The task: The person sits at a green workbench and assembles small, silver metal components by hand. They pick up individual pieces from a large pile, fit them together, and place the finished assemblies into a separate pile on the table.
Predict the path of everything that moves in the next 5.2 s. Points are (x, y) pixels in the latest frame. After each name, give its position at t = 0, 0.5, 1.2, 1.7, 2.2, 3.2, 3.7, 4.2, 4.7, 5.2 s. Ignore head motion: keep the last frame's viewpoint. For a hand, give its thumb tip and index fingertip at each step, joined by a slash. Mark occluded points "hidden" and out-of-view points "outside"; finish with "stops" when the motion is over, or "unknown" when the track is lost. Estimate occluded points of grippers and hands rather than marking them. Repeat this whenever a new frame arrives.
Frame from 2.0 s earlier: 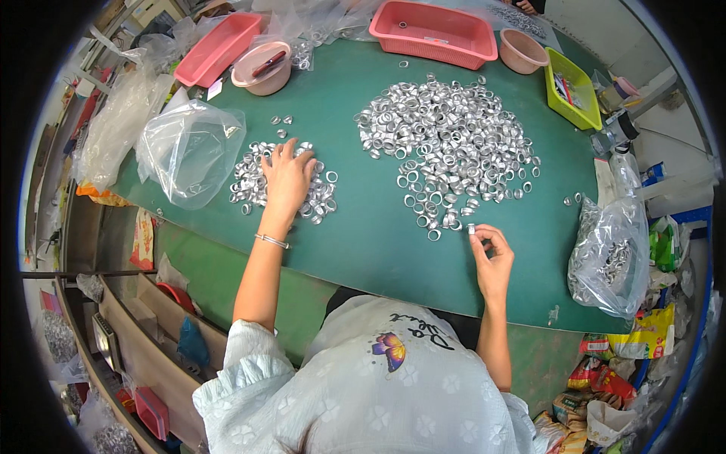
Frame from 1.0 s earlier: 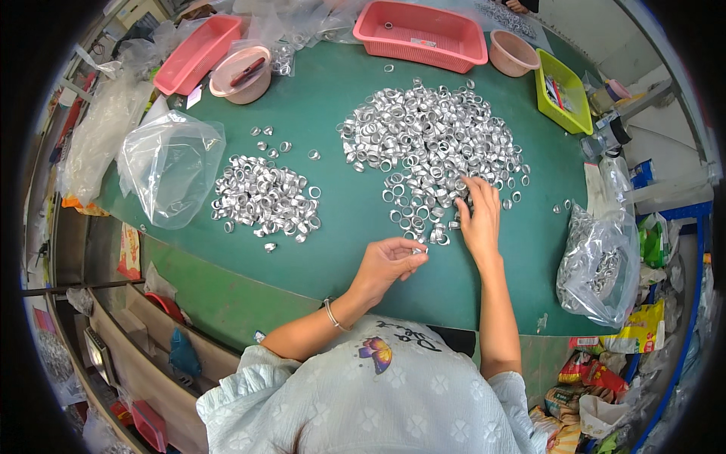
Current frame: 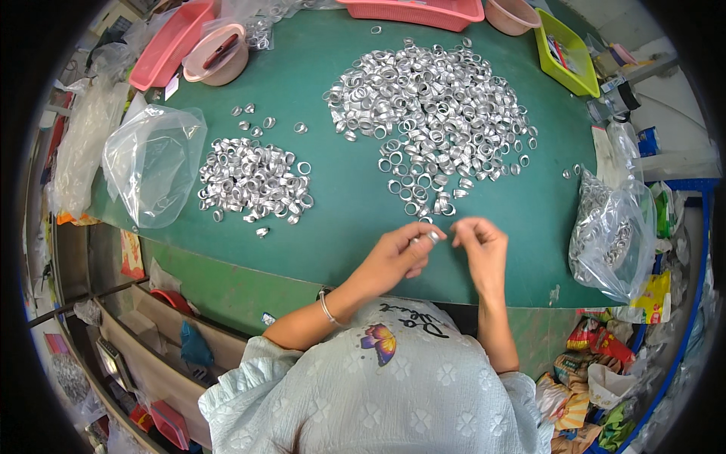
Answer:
handful of silver rings: hidden (416, 241) (410, 236) (410, 242) (409, 238) (413, 251) (413, 257) (411, 258) (416, 244) (415, 243)
silver ring: hidden (462, 208) (428, 232) (431, 237) hidden hidden hidden hidden hidden hidden
silver ring: hidden hidden hidden (452, 229) (440, 240) hidden hidden hidden hidden hidden
silver ring: hidden hidden hidden hidden (457, 209) (444, 243) (434, 234) hidden hidden hidden
silver ring: hidden hidden hidden hidden hidden (437, 214) (437, 214) (467, 225) (438, 238) (429, 227)
left hand: (427, 244)/(439, 239) (413, 222)/(436, 231) (432, 240)/(432, 223) (434, 246)/(431, 232) (428, 234)/(433, 235) (443, 259)/(445, 223) (420, 225)/(449, 239) (420, 230)/(439, 245) (441, 247)/(441, 221) (414, 222)/(436, 222)
right hand: (457, 226)/(453, 224) (458, 220)/(465, 215) (451, 223)/(460, 206) (458, 236)/(451, 217) (448, 245)/(441, 233) (456, 239)/(442, 243) (438, 226)/(442, 207) (479, 217)/(456, 219) (447, 234)/(438, 230) (456, 203)/(457, 187)

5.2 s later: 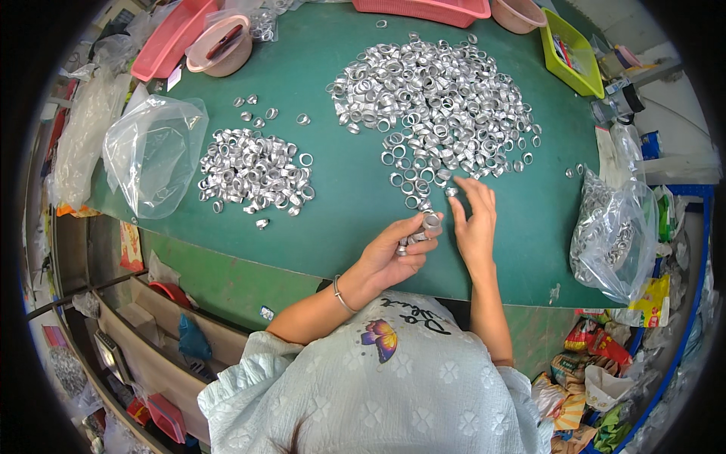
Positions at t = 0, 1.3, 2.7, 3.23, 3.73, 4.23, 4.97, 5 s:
handful of silver rings: (416, 237) (396, 238) (406, 246) (408, 247) (416, 248) (412, 241) (402, 242) (403, 242)
silver ring: hidden hidden (460, 217) (443, 233) (430, 233) hidden hidden hidden
silver ring: hidden hidden hidden hidden hidden (462, 202) (453, 261) (453, 262)
left hand: (416, 216)/(438, 217) (400, 212)/(416, 213) (409, 225)/(432, 223) (429, 234)/(441, 228) (432, 234)/(443, 233) (423, 239)/(440, 229) (411, 217)/(417, 216) (412, 217)/(418, 216)
right hand: (458, 198)/(459, 182) (436, 223)/(443, 212) (460, 225)/(457, 207) (437, 244)/(446, 223) (480, 187)/(493, 165) (469, 210)/(472, 202) (446, 253)/(457, 234) (447, 254)/(458, 235)

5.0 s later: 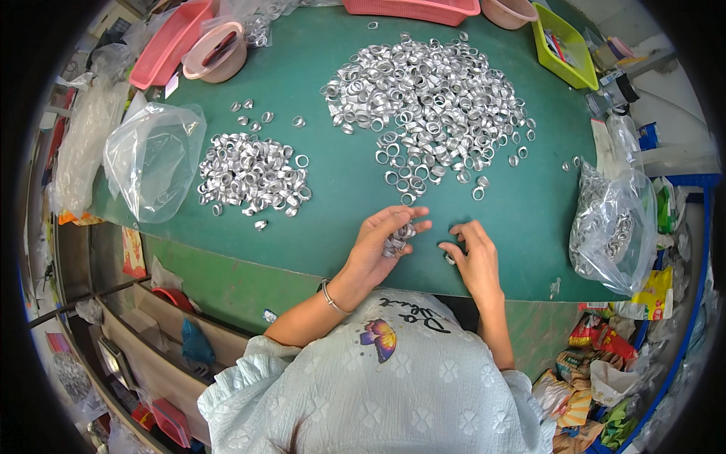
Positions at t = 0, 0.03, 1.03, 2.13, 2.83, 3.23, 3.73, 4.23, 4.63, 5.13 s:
handful of silver rings: (398, 238) (399, 238) (422, 259) (416, 260) (421, 254) (419, 258) (421, 262) (418, 249) stops
silver ring: (450, 258) (451, 258) (454, 249) (433, 247) hidden hidden hidden hidden hidden hidden
silver ring: (478, 194) (478, 194) (478, 194) (471, 193) (445, 231) (446, 234) (440, 245) hidden hidden hidden
silver ring: (482, 180) (482, 180) (482, 180) (482, 180) (482, 180) (482, 180) (482, 180) (476, 182) (454, 222) (455, 236)
left hand: (405, 213)/(412, 213) (406, 213)/(413, 212) (445, 251)/(452, 254) (424, 237)/(446, 244) (433, 224)/(446, 232) (431, 227)/(449, 236) (437, 240)/(452, 241) (429, 232)/(441, 222) (433, 227)/(443, 218) (440, 237)/(449, 226)
right hand: (443, 250)/(454, 231) (444, 250)/(455, 231) (448, 262)/(459, 237) (472, 203)/(483, 190) (448, 243)/(458, 214) (451, 246)/(455, 220) (449, 245)/(444, 230) (473, 190)/(484, 178) (456, 234)/(464, 205) (455, 246)/(463, 223)

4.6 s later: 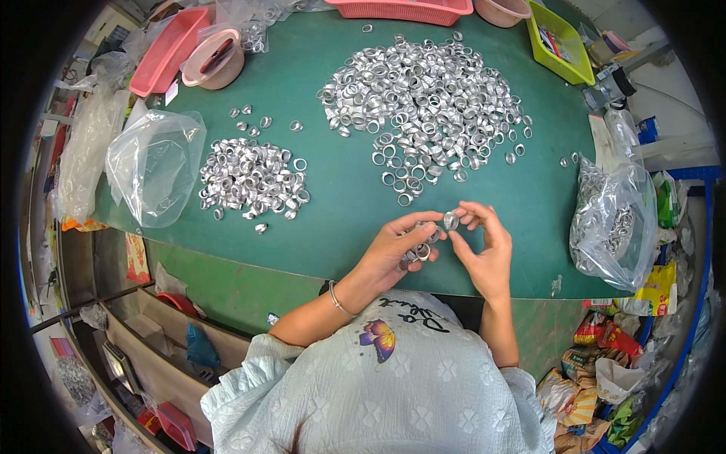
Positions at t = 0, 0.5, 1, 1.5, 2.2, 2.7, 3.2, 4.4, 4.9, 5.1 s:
small pile of silver rings: (252, 177) (252, 177) (252, 177) (252, 177) (252, 177) (252, 177) (252, 177) (257, 169) (246, 162) (242, 152)
handful of silver rings: (417, 247) (419, 249) (425, 260) (421, 250) (214, 163) (222, 173) hidden hidden hidden hidden
silver ring: (450, 220) (451, 233) (449, 239) hidden hidden hidden hidden hidden hidden hidden
left hand: (430, 227)/(441, 217) (437, 235)/(446, 225) (439, 236)/(452, 233) (427, 223)/(445, 236) (226, 150)/(220, 145) (230, 159)/(226, 154) (212, 163)/(212, 158) (302, 190)/(241, 174) (283, 169)/(240, 160) (272, 158)/(235, 151)
right hand: (454, 233)/(461, 203) (453, 245)/(460, 221) (455, 250)/(463, 227) (470, 218)/(474, 199) (461, 181)/(471, 156) (463, 182)/(471, 159) (477, 189)/(486, 166) (427, 116)/(437, 86) (272, 168)/(288, 128) (264, 147)/(280, 117)

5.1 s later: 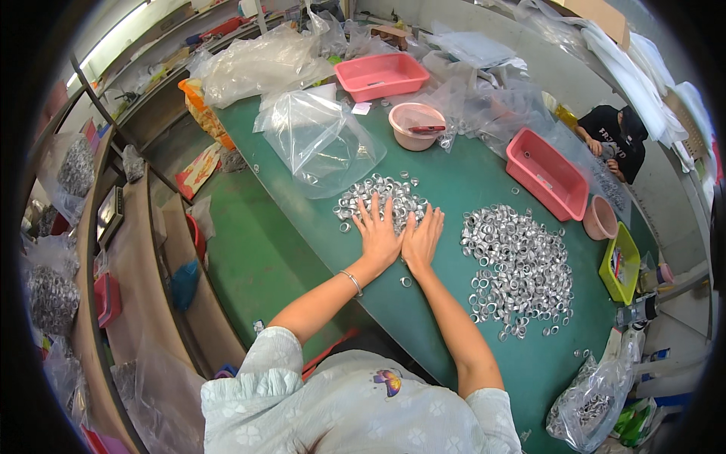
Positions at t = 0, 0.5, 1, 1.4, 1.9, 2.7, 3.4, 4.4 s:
cluster of silver rings: hidden hidden hidden (493, 294) (500, 310) (497, 318) stops
silver ring: hidden hidden hidden hidden hidden (508, 338) (492, 352) hidden
left hand: (407, 227)/(388, 199) (413, 219)/(391, 192) (414, 258)/(428, 237) (475, 254)/(483, 228) (480, 280)/(494, 262) (487, 343)/(506, 323) (488, 350)/(495, 346) (475, 354)/(478, 358)
right hand: (409, 216)/(430, 206) (418, 209)/(431, 196) (491, 261)/(502, 247) (475, 305)/(486, 291) (494, 333)/(501, 322) (514, 343)/(508, 332) (491, 360)/(492, 353) (494, 365)/(507, 360)

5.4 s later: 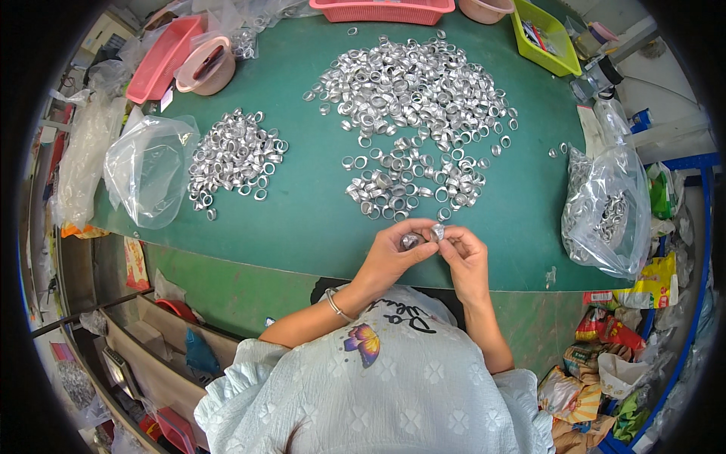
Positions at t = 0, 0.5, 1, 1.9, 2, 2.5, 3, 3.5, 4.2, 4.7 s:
handful of silver rings: (412, 239) (415, 235) (414, 251) (415, 252) (417, 255) (416, 254) (414, 254) (407, 261) (418, 247) (411, 253)
silver ring: (445, 213) (444, 213) (448, 234) (425, 248) (427, 250) hidden hidden hidden hidden hidden
left hand: (432, 246)/(436, 228) (429, 245)/(433, 225) (429, 233)/(436, 229) (437, 258)/(431, 264) (440, 262)/(430, 270) (437, 260)/(434, 243) (445, 266)/(445, 237) (426, 241)/(420, 245) (448, 253)/(452, 233) (424, 232)/(433, 228)
right hand: (441, 241)/(438, 236) (445, 225)/(450, 211) (458, 227)/(447, 239) (453, 216)/(461, 194) (452, 217)/(461, 197) (437, 257)/(445, 234) (452, 258)/(440, 239) (476, 211)/(478, 203) (455, 248)/(447, 247) (462, 222)/(468, 205)

